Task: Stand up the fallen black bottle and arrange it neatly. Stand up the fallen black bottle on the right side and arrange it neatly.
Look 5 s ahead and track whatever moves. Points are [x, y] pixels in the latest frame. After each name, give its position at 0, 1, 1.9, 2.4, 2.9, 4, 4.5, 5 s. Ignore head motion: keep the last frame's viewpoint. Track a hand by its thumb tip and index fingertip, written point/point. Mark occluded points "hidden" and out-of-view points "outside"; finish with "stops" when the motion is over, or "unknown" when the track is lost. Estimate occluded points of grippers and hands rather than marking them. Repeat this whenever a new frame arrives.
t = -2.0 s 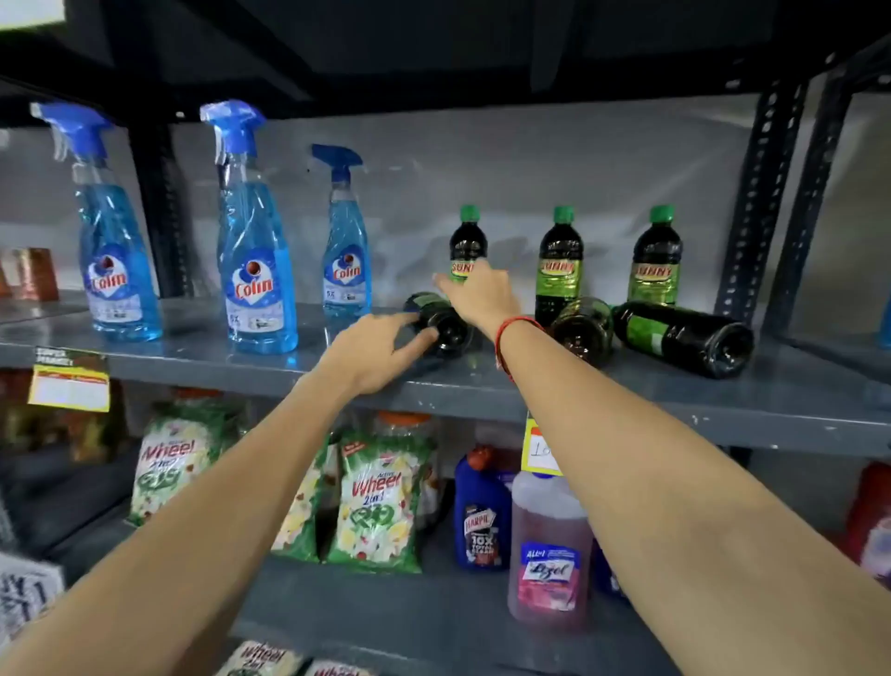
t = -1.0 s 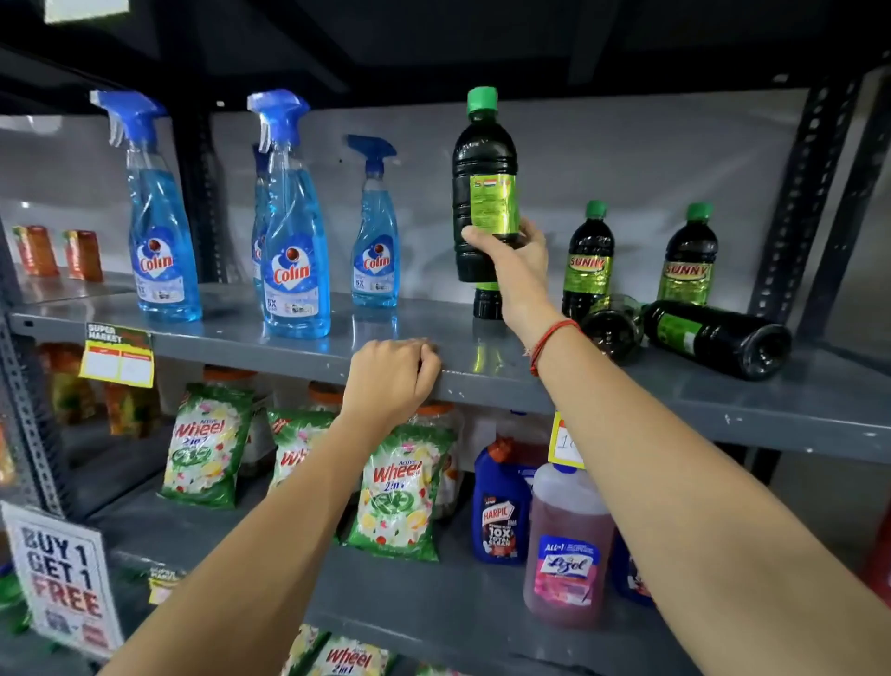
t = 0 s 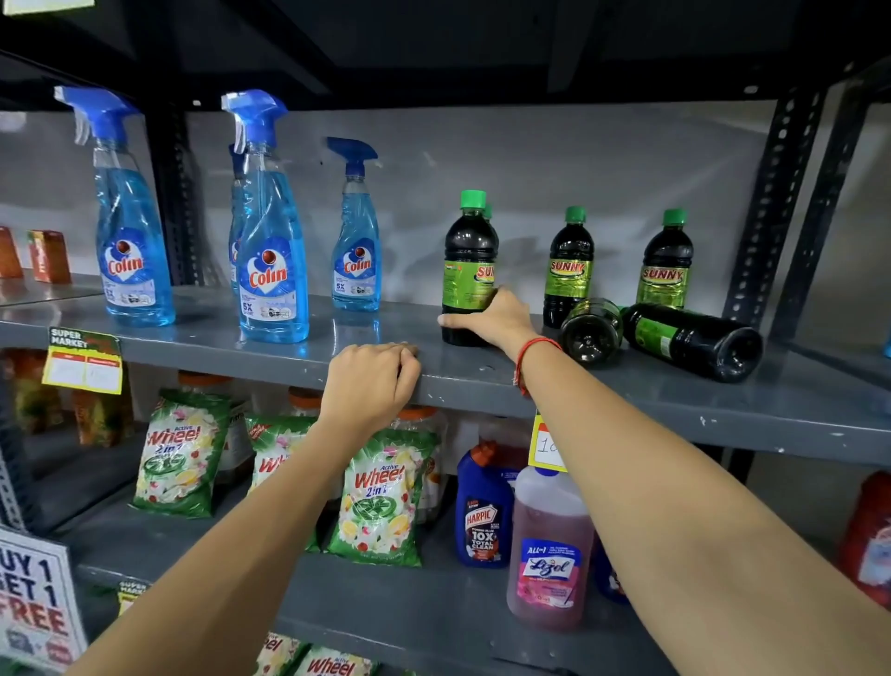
black Sunny bottle with green cap: [471, 273] [465, 272] [447, 278] stops
black Sunny bottle with green cap: [592, 332] [592, 332] [592, 332] [592, 332] [581, 329] [576, 278] stops
left hand: [405, 346]/[407, 362] [406, 349]/[405, 365] [406, 351]/[396, 381] [531, 348]/[521, 331] [528, 357]/[506, 394] [526, 358]/[513, 379] stops
right hand: [438, 317]/[472, 302] [433, 318]/[471, 299] [403, 332]/[442, 308] [574, 291]/[607, 304] [572, 304]/[586, 321] [533, 319]/[553, 305] [537, 324]/[555, 307] [547, 322]/[565, 307]

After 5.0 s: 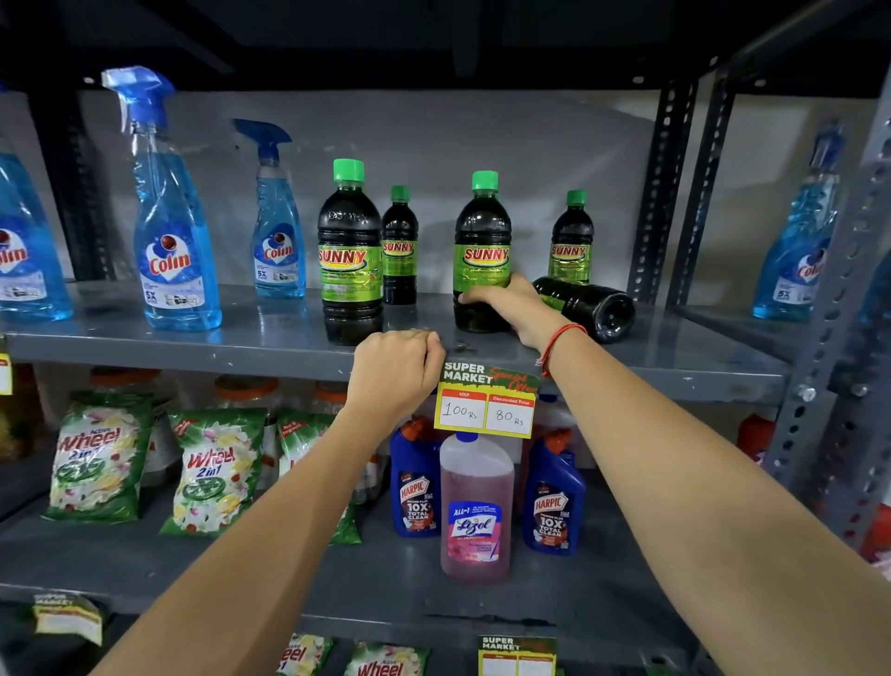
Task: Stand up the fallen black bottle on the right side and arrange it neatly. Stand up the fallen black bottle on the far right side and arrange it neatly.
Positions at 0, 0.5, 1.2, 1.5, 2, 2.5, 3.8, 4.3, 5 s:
black Sunny bottle with green cap: [586, 307] [586, 307] [586, 307] [588, 312] [622, 259] [611, 259] [597, 260] [618, 265] [635, 268]
left hand: [430, 331]/[423, 354] [429, 332]/[420, 361] [548, 332]/[544, 333] [573, 341]/[547, 371] [568, 342]/[550, 375] [570, 340]/[551, 373] [570, 341]/[551, 373] [568, 343]/[552, 378] [637, 354]/[611, 324]
right hand: [456, 298]/[475, 284] [444, 309]/[465, 289] [559, 235]/[565, 249] [544, 303]/[574, 301] [586, 260]/[621, 267] [576, 305]/[585, 287] [554, 302]/[599, 282] [584, 325]/[591, 300] [630, 300]/[631, 287]

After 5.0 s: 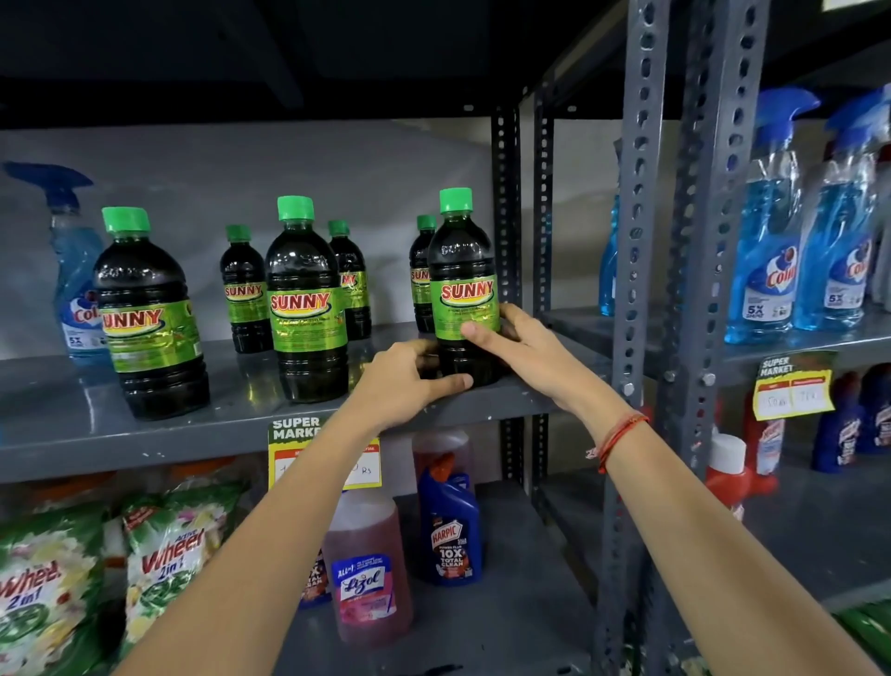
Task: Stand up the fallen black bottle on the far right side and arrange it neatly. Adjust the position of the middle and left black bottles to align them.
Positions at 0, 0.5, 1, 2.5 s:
left hand: [475, 378]/[454, 348] [485, 376]/[463, 349] [431, 358]/[428, 333] [197, 360]/[191, 323]
right hand: [459, 325]/[471, 308] [466, 344]/[476, 309] [486, 315]/[515, 284] [288, 326]/[310, 289]

